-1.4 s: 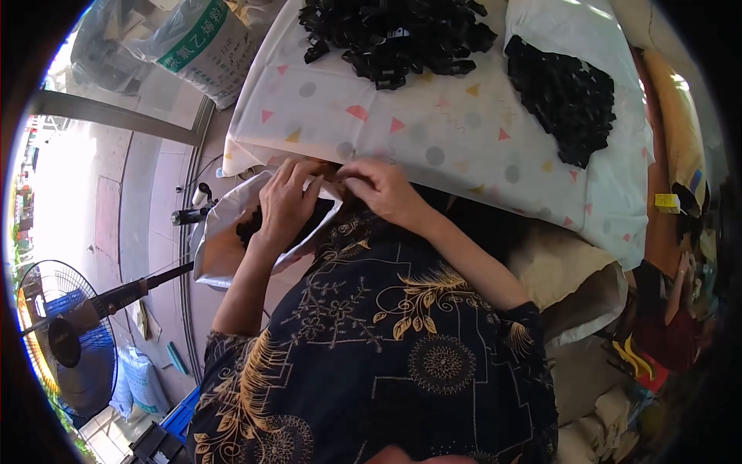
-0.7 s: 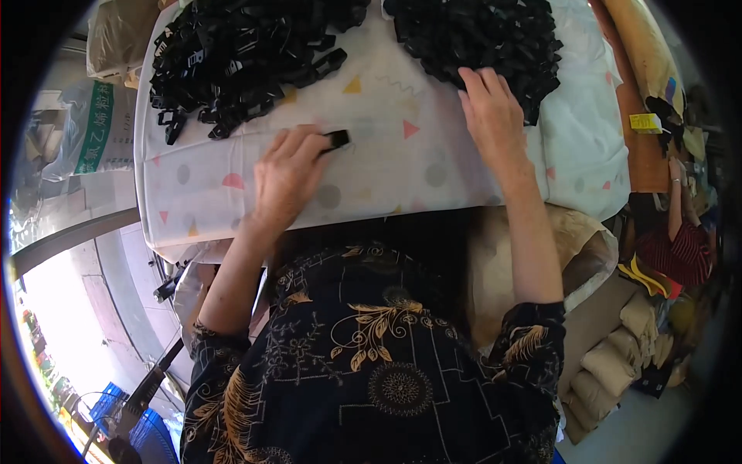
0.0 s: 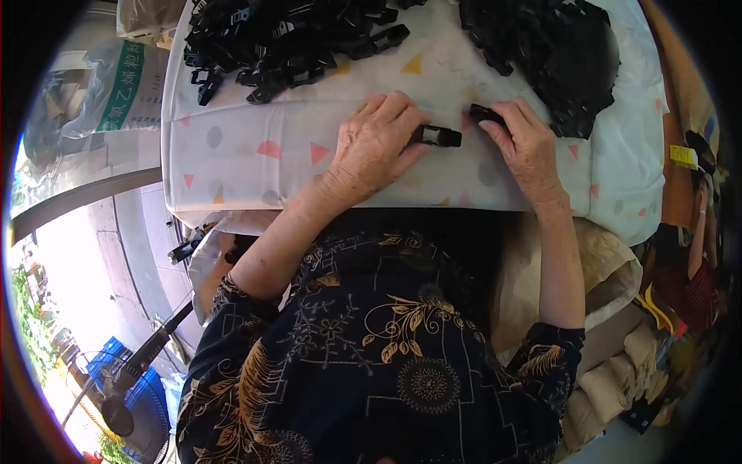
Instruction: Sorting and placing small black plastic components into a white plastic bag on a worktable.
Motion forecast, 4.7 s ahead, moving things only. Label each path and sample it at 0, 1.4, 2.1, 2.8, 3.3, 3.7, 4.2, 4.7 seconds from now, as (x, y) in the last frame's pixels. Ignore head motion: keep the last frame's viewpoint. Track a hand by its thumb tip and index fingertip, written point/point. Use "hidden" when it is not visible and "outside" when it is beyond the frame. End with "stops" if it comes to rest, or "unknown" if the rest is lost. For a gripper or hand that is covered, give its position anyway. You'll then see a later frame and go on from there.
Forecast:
black plastic buckle housing: hidden hidden (462, 96) (440, 93) (436, 96) (434, 141) stops
small black plastic insert: hidden hidden (503, 84) (462, 93) hidden hidden hidden hidden
black plastic buckle housing: hidden hidden (408, 38) (408, 38) (408, 38) (413, 46) (462, 64) (450, 66)
small black plastic insert: hidden hidden hidden hidden hidden hidden (499, 69) (466, 70)
left hand: (418, 147)/(421, 121) (399, 48)/(402, 33) (429, 107)/(448, 90) (435, 110)/(436, 87) (433, 111)/(437, 86) (389, 34)/(411, 21) (429, 77)/(438, 69) (445, 83)/(445, 58)
right hand: (490, 124)/(492, 103) (500, 75)/(497, 55) (505, 107)/(502, 91) (476, 102)/(466, 82) (465, 116)/(458, 94) (524, 63)/(522, 30) (510, 81)/(507, 60) (479, 80)/(467, 60)

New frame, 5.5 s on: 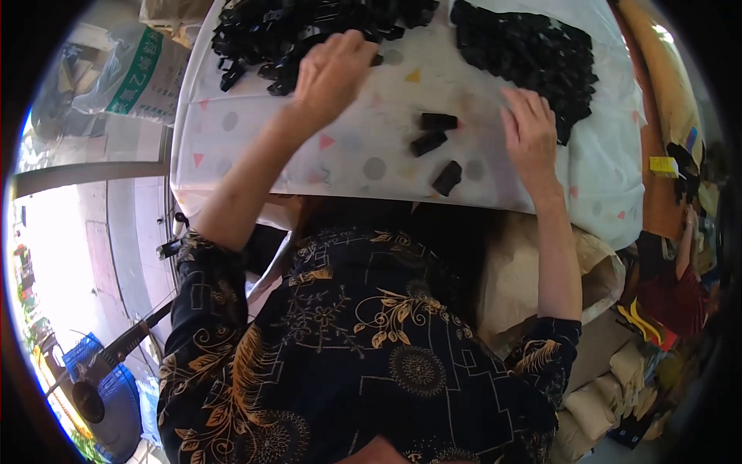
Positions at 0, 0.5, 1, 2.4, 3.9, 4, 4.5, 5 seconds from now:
black plastic buckle housing: (374, 59) (436, 86) (449, 94) (451, 91) (465, 128) (465, 128) (465, 128) hidden
small black plastic insert: hidden (518, 105) (484, 95) hidden hidden hidden hidden hidden
small black plastic insert: hidden hidden hidden hidden (488, 89) (473, 84) hidden hidden
left hand: (364, 69)/(371, 56) (415, 93)/(418, 80) (430, 106)/(435, 84) (425, 92)/(430, 74) (438, 93)/(444, 67) (440, 98)/(448, 74) (442, 102)/(447, 84) (444, 155)/(451, 121)
right hand: (505, 110)/(503, 89) (526, 114)/(525, 101) (479, 95)/(486, 80) (462, 115)/(456, 89) (488, 97)/(490, 81) (481, 93)/(478, 75) (471, 106)/(464, 90) (460, 135)/(434, 95)

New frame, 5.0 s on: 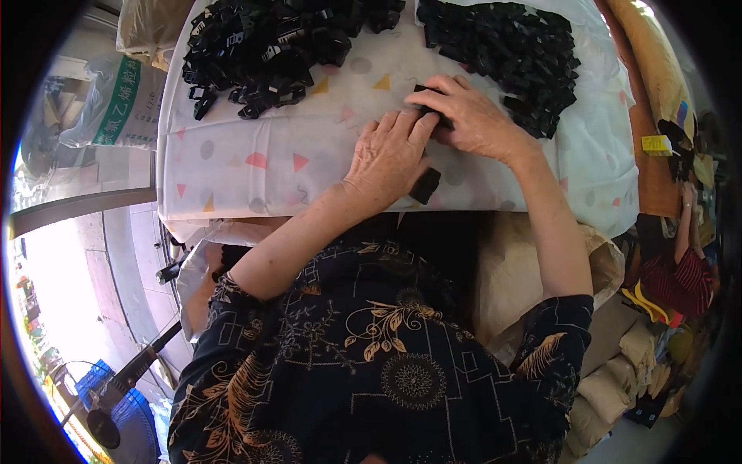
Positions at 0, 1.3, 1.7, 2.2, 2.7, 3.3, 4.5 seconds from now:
black plastic buckle housing: hidden (248, 83) (230, 89) (321, 105) (403, 144) (396, 133) (384, 137)
small black plastic insert: hidden hidden hidden hidden (474, 73) (449, 116) hidden
left hand: (426, 157)/(430, 121) (251, 248)/(239, 238) (236, 89)/(218, 77) (320, 115)/(324, 106) (390, 158)/(397, 141) (385, 148)/(387, 121) (393, 156)/(390, 132)
right hand: (441, 134)/(411, 96) (282, 251)/(263, 244) (317, 195)/(316, 194) (488, 89)/(490, 82) (482, 79)/(483, 70) (466, 128)/(448, 100) (422, 158)/(405, 132)

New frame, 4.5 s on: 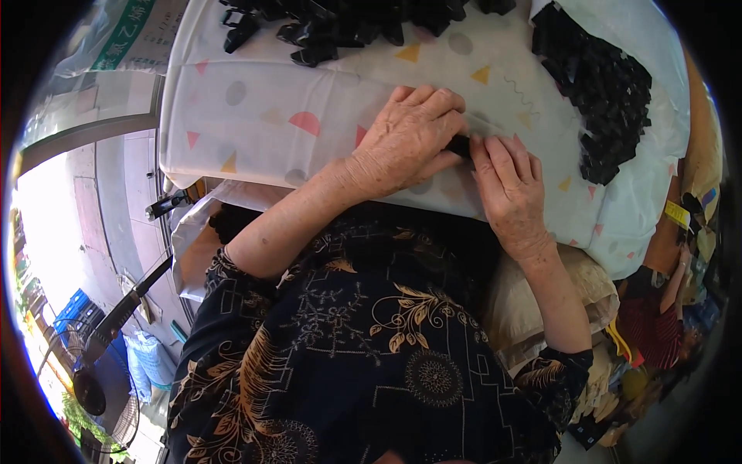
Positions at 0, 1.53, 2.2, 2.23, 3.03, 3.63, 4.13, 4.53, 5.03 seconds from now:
black plastic buckle housing: (459, 146) (480, 185) stops
black plastic buckle housing: hidden (504, 138) (522, 158) (522, 155) (510, 150) (550, 149) stops
small black plastic insert: hidden (537, 120) (552, 129) (552, 129) hidden hidden hidden hidden hidden
black plastic buckle housing: hidden (493, 87) (493, 87) (493, 87) (493, 87) (528, 75) (537, 96) (541, 105) (548, 113)
small black plastic insert: hidden hidden hidden hidden hidden (564, 88) (546, 88) (571, 96) (555, 116)
left hand: (450, 156)/(458, 129) (458, 116)/(462, 97) (481, 123)/(500, 124) (479, 122)/(497, 120) (474, 141)/(481, 124) (504, 76)/(523, 60) (512, 93)/(534, 66) (517, 111)/(537, 78) (515, 104)/(537, 93)
right hand: (482, 169)/(476, 138) (542, 132)/(552, 125) (550, 140)/(554, 122) (550, 142)/(555, 124) (501, 159)/(502, 139) (557, 91)/(564, 87) (547, 100)/(550, 82) (562, 101)/(567, 84) (554, 123)/(560, 108)

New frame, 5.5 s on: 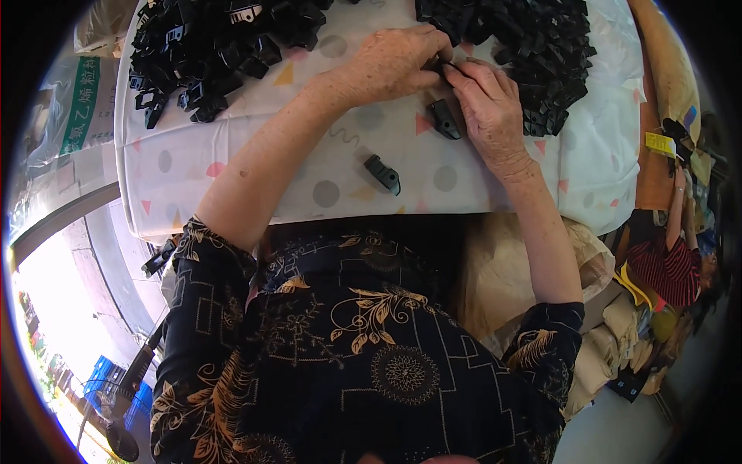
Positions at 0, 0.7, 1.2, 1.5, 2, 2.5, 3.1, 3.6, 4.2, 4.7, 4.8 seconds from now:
black plastic buckle housing: (381, 174) (355, 187) (339, 188) stops
black plastic buckle housing: (444, 118) (363, 157) (369, 169) stops
black plastic buckle housing: (441, 66) (356, 139) stops
black plastic buckle housing: hidden hidden outside (377, 16) (409, 89) (400, 84) stops
small black plastic insert: hidden hidden (515, 118) (506, 132) (490, 136) (423, 90) hidden hidden hidden hidden hidden
black plastic buckle housing: hidden hidden hidden hidden hidden hidden hidden (305, 35) (391, 35) (423, 60) (417, 66)
small black plastic insert: hidden hidden hidden hidden hidden hidden hidden hidden (506, 105) (477, 91) (459, 92)
left hand: (434, 78)/(441, 57) (353, 178)/(357, 155) (354, 15)/outside (359, 23)/(360, 7) (388, 94)/(404, 74) (391, 95)/(394, 73) (395, 107)/(398, 84) (322, 45)/(312, 17) (375, 27)/(403, 24) (408, 67)/(414, 44) (408, 76)/(413, 56)
right hand: (459, 87)/(450, 70) (375, 140)/(366, 116) (517, 131)/(523, 114) (507, 146)/(511, 129) (485, 153)/(498, 148) (428, 100)/(425, 79) (429, 113)/(420, 95) (493, 115)/(498, 94) (511, 116)/(514, 99) (472, 94)/(478, 75) (462, 100)/(467, 80)

